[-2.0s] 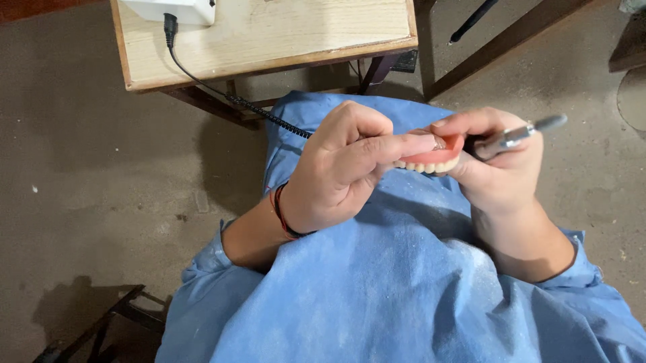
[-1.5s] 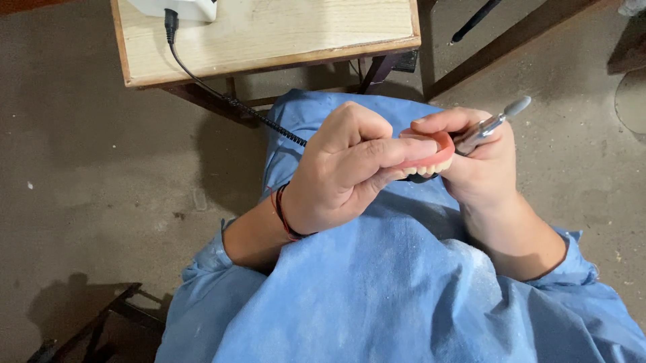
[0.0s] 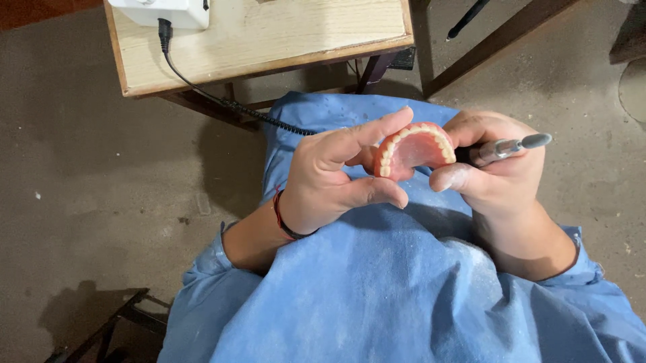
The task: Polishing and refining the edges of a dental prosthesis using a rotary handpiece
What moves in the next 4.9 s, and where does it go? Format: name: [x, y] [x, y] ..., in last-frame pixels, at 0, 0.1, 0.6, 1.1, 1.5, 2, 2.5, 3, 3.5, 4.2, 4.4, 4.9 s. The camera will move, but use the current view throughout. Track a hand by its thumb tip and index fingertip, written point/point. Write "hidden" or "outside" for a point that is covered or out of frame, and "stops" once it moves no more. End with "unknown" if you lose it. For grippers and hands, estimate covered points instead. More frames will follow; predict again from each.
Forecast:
pink denture with white teeth: [415, 150] [414, 150] [420, 153] [401, 155] [397, 160] [395, 159] [389, 165] [381, 168] stops
rotary handpiece with coiled cord: [491, 152] [490, 152] [484, 135] [486, 148] [489, 156] [484, 152] [476, 150] [453, 152] [476, 159] stops
left hand: [405, 204]/[404, 118] [404, 200]/[402, 118] [407, 161]/[408, 137] [386, 147]/[382, 143] [404, 159]/[386, 143] [387, 167]/[363, 154] [387, 172]/[356, 161] [375, 160]/[380, 143] [398, 167]/[380, 154] [389, 168]/[374, 158] [384, 158]/[375, 158] [371, 161]/[375, 155]
right hand: [426, 180]/[442, 158] [429, 180]/[440, 154] [455, 133]/[442, 155] [439, 145]/[426, 141] [430, 159]/[423, 147] [430, 153]/[423, 142] [422, 153]/[417, 142] [422, 157]/[429, 147] [406, 177]/[469, 160] [400, 183]/[472, 162] stops

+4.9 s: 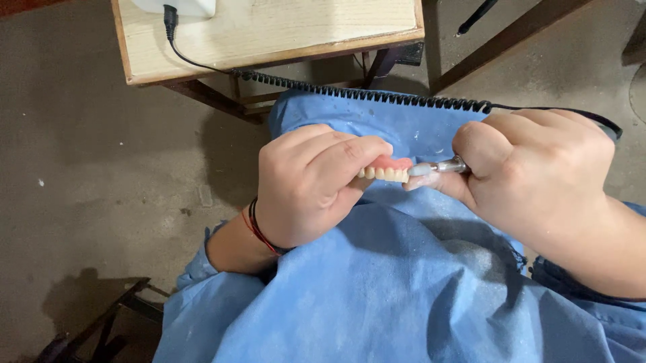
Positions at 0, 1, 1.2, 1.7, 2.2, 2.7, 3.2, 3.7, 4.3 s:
pink denture with white teeth: [387, 169] [376, 158] [370, 157] stops
rotary handpiece with coiled cord: [487, 161] [475, 160] [477, 154] [507, 158] [508, 159] [519, 157] stops
left hand: [380, 158]/[384, 152] [383, 168]/[383, 137] [372, 167]/[381, 135] [375, 164]/[379, 146] stops
right hand: [408, 180]/[481, 162] [403, 190]/[473, 162] [403, 180]/[468, 153] [394, 182]/[506, 174] [398, 179]/[502, 178] [397, 181]/[505, 182] [400, 176]/[504, 180] [396, 177]/[503, 181] [400, 178]/[502, 187]

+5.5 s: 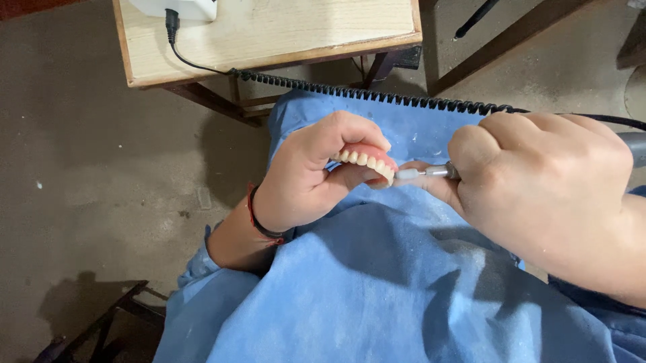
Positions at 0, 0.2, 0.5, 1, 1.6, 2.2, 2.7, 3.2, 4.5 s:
pink denture with white teeth: [366, 160] [367, 163] [367, 163] [366, 162] [380, 166] stops
rotary handpiece with coiled cord: [517, 163] [517, 161] [516, 161] [496, 133] [483, 142] [491, 167] [492, 163] stops
left hand: [382, 163]/[381, 148] [381, 166]/[380, 152] [386, 169]/[380, 154] [365, 164]/[374, 151] [370, 150]/[382, 154] [377, 150]/[375, 162] [369, 149]/[377, 156] [371, 149]/[378, 153] [364, 149]/[385, 153]
right hand: [390, 180]/[501, 188] [396, 185]/[500, 184] [397, 180]/[501, 185] [428, 142]/[481, 124] [447, 153]/[462, 144] [411, 187]/[506, 175] [414, 174]/[504, 172] [409, 174]/[506, 171] [406, 177]/[520, 176]

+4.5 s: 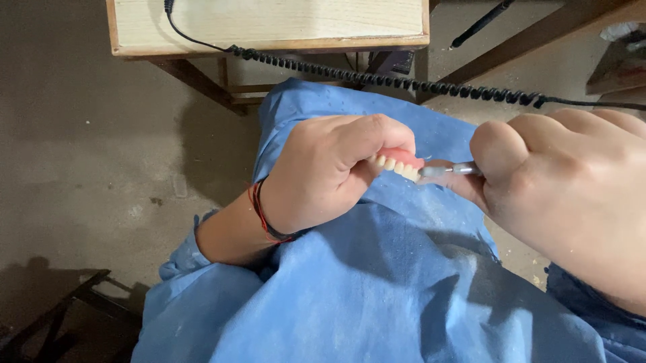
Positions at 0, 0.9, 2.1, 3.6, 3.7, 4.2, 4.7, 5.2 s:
rotary handpiece with coiled cord: [510, 167] [511, 171] [522, 144] [503, 173] [503, 173] [502, 172] stops
left hand: [384, 145]/[408, 150] [394, 146]/[400, 154] [395, 150]/[403, 144] [419, 160]/[408, 157] [420, 157]/[411, 156] [419, 152]/[412, 153] [423, 153]/[412, 152] [403, 154]/[412, 156]
right hand: [418, 178]/[530, 184] [424, 183]/[528, 185] [451, 140]/[531, 153] [429, 173]/[504, 179] [429, 175]/[506, 179] [424, 178]/[509, 180] [419, 177]/[509, 180] [424, 180]/[511, 174]

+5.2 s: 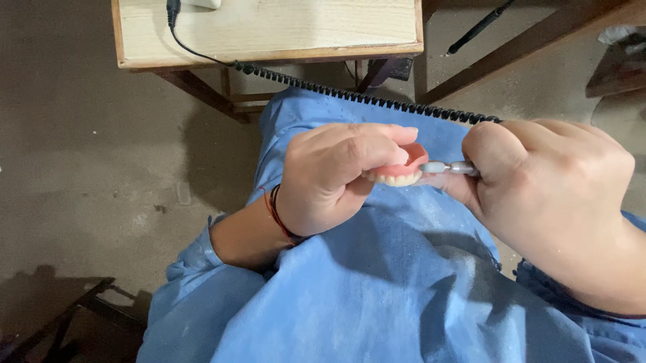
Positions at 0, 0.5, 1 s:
left hand: [395, 157]/[403, 159] [400, 148]/[404, 158] [409, 158]/[397, 165]

